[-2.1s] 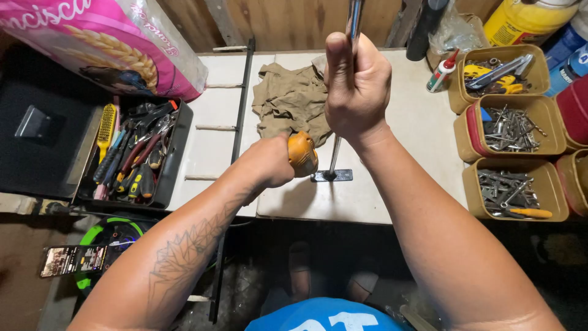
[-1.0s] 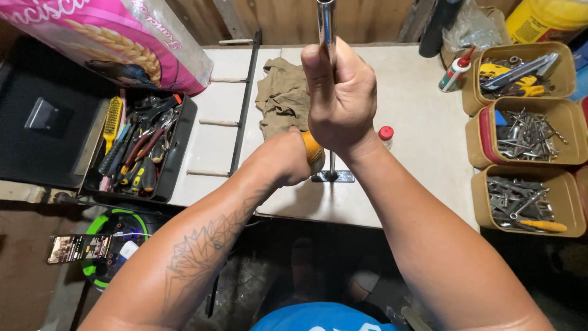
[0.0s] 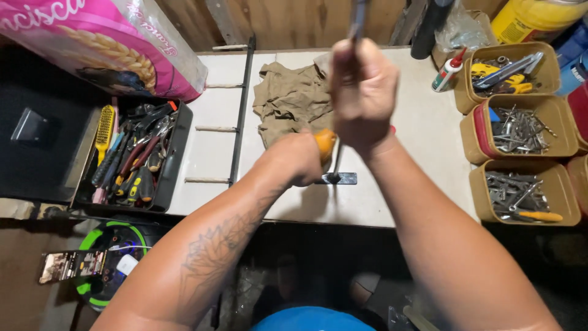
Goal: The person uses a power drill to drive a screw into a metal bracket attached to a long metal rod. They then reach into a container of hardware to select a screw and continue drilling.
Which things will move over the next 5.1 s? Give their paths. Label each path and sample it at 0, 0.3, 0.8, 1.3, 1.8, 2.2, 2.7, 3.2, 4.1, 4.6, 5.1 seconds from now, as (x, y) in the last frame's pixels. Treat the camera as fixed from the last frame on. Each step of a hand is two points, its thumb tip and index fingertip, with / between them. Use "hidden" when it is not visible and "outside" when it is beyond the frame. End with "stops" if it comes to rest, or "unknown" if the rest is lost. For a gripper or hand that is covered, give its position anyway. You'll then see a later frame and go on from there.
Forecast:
orange power drill: (322, 148) (309, 153) (314, 157) (314, 159) (322, 160) (317, 161) (316, 152) (320, 147) (321, 147) (323, 151) (325, 158)
long metal rod with bracket: (345, 103) (326, 119) (324, 120) (328, 119) (332, 118) (333, 119) (337, 117) (337, 116) (344, 115) (353, 117) (375, 114)
left hand: (305, 174)/(303, 152) (286, 177)/(290, 132) (290, 187)/(295, 152) (291, 186)/(296, 151) (298, 190)/(303, 153) (300, 183)/(300, 159) (296, 176)/(296, 150) (303, 170)/(301, 145) (301, 176)/(299, 148) (315, 175)/(305, 155) (316, 180)/(305, 161)
right hand: (341, 49)/(333, 74) (347, 51)/(343, 80) (348, 48)/(350, 78) (348, 47)/(350, 82) (349, 48)/(347, 83) (346, 48)/(344, 86) (346, 49)/(345, 91) (348, 50)/(343, 94) (350, 51)/(345, 92) (358, 54)/(348, 90) (366, 53)/(349, 89)

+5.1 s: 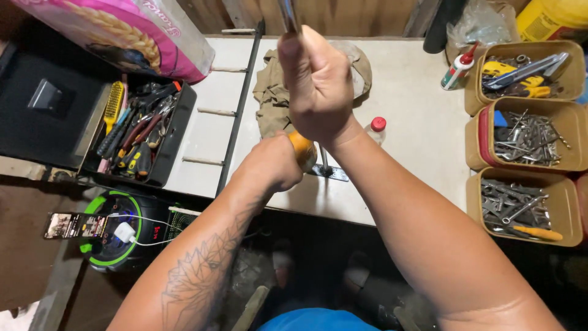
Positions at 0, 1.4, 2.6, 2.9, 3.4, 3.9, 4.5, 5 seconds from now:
orange power drill: (300, 149) (302, 145) (302, 138) (307, 140) (309, 138) (298, 145) (244, 163) (208, 209)
long metal rod with bracket: (311, 106) (312, 103) (316, 105) (316, 102) (319, 100) (324, 99) (344, 96) (344, 96)
left hand: (287, 170)/(282, 151) (294, 163)/(283, 142) (311, 154)/(287, 142) (311, 157)/(289, 141) (292, 165)/(291, 142) (289, 166)/(281, 144) (243, 185)/(228, 156) (194, 228)/(203, 216)
right hand: (290, 41)/(292, 78) (287, 39)/(293, 78) (290, 40)/(298, 80) (284, 45)/(294, 74) (295, 68)/(291, 63) (292, 70)/(291, 79) (347, 99)/(342, 66) (360, 151)/(394, 122)

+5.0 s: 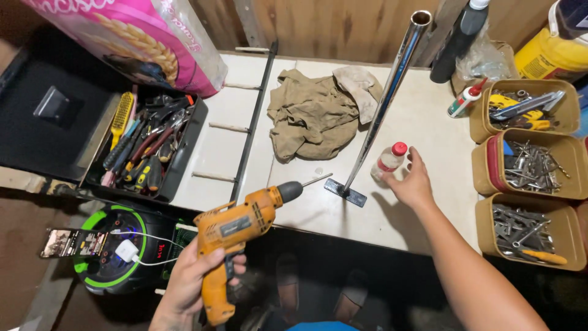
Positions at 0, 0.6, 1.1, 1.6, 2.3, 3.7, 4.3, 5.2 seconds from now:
orange power drill: (235, 230) (224, 237) (279, 250) (299, 274) (301, 274) (305, 289) (310, 290) (302, 290)
left hand: (223, 251)/(229, 237) (221, 268)/(212, 249) (286, 290)/(254, 261) (262, 271)/(264, 247) (285, 283)/(283, 230) (290, 280)/(284, 237) (303, 285)/(297, 241) (296, 290)/(295, 246)
right hand: (381, 174)/(413, 148) (372, 213)/(373, 213) (272, 246)/(276, 239) (283, 311)/(296, 250) (289, 302)/(303, 245) (290, 319)/(309, 251) (294, 311)/(317, 250) (290, 309)/(321, 249)

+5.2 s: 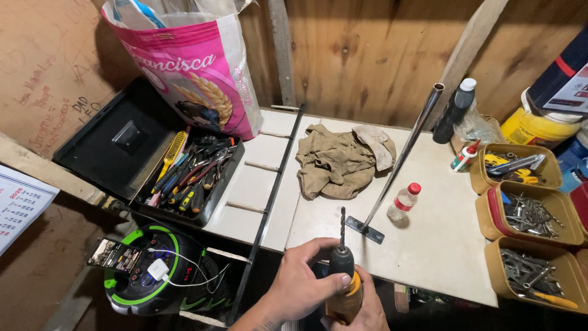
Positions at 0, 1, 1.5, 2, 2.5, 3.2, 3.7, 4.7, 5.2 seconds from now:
orange power drill: (344, 292) (343, 292) (339, 292) (306, 281) (285, 295) (289, 280) (293, 281) (307, 272) (304, 268)
left hand: (348, 277)/(343, 247) (347, 260)/(335, 210) (341, 258)/(327, 208) (321, 257)/(312, 258) (295, 272)/(286, 275) (296, 273)/(294, 274) (296, 279)/(304, 276) unknown
right hand: (328, 317)/(354, 266) (325, 319)/(352, 265) (323, 319)/(348, 266) (306, 323)/(318, 258) (320, 256)/(325, 260) (280, 262)/(301, 270) (284, 271)/(303, 269) (303, 279)/(313, 266) (293, 267)/(313, 268)

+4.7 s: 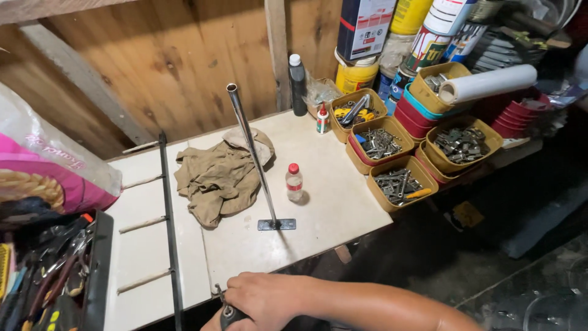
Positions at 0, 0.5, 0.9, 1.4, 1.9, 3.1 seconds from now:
orange power drill: (231, 320) (227, 317) (226, 311) (219, 321) outside (213, 320)
right hand: outside/(236, 307) (211, 329)/(239, 308) (205, 309)/(248, 308) (201, 327)/(236, 311) outside/(223, 318) (202, 301)/(211, 299)

